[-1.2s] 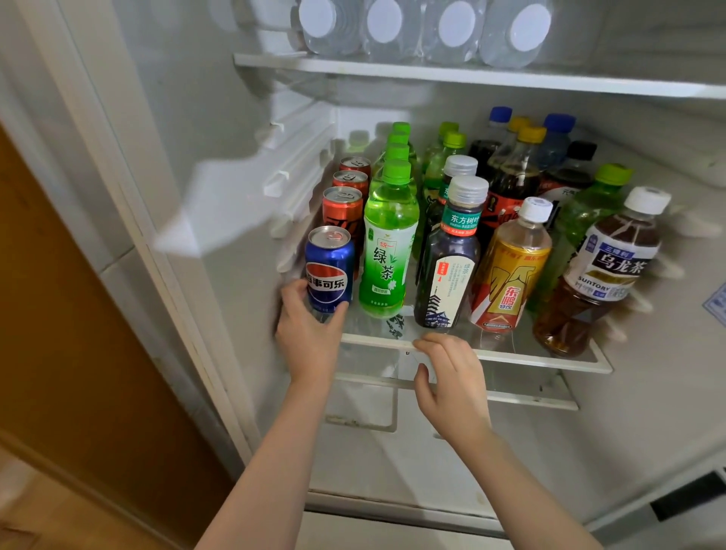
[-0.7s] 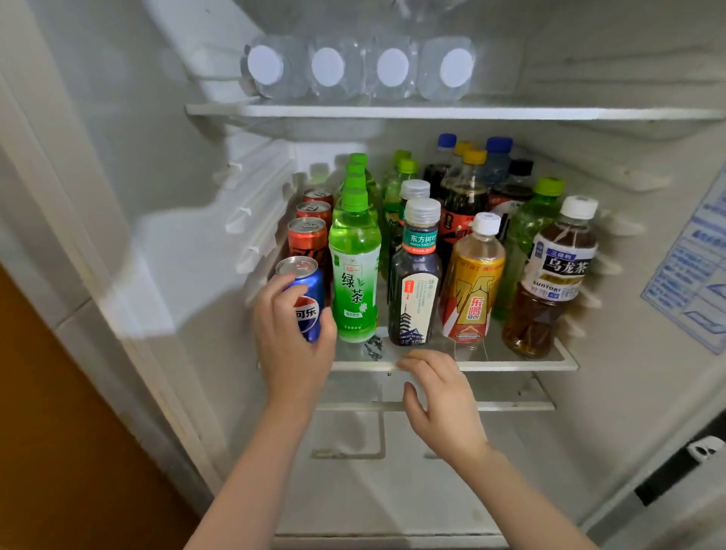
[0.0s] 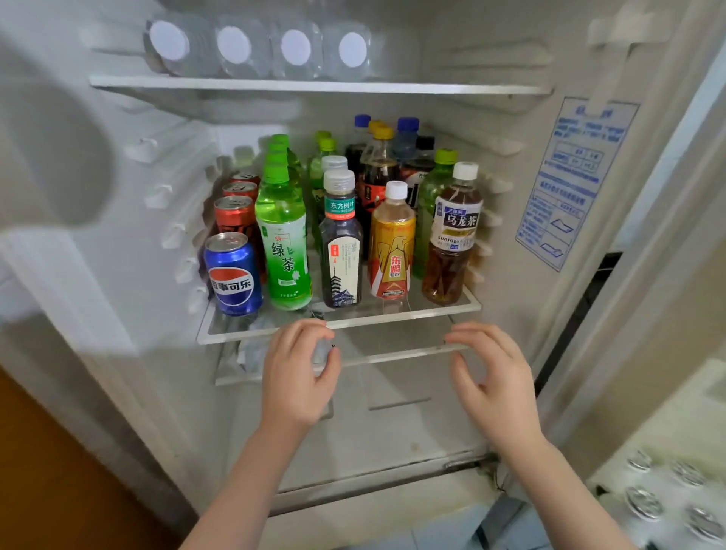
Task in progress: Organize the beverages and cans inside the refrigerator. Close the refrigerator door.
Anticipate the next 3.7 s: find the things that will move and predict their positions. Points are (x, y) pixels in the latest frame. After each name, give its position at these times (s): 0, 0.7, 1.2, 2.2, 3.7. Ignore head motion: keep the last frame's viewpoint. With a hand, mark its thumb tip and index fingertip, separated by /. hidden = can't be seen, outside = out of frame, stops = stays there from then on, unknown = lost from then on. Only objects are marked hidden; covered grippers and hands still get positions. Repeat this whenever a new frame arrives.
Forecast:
white refrigerator door: (675, 386) (675, 386) (675, 386) hidden (394, 357)
left hand: (330, 350)/(330, 340) outside outside unknown
right hand: (456, 351)/(443, 340) outside outside unknown

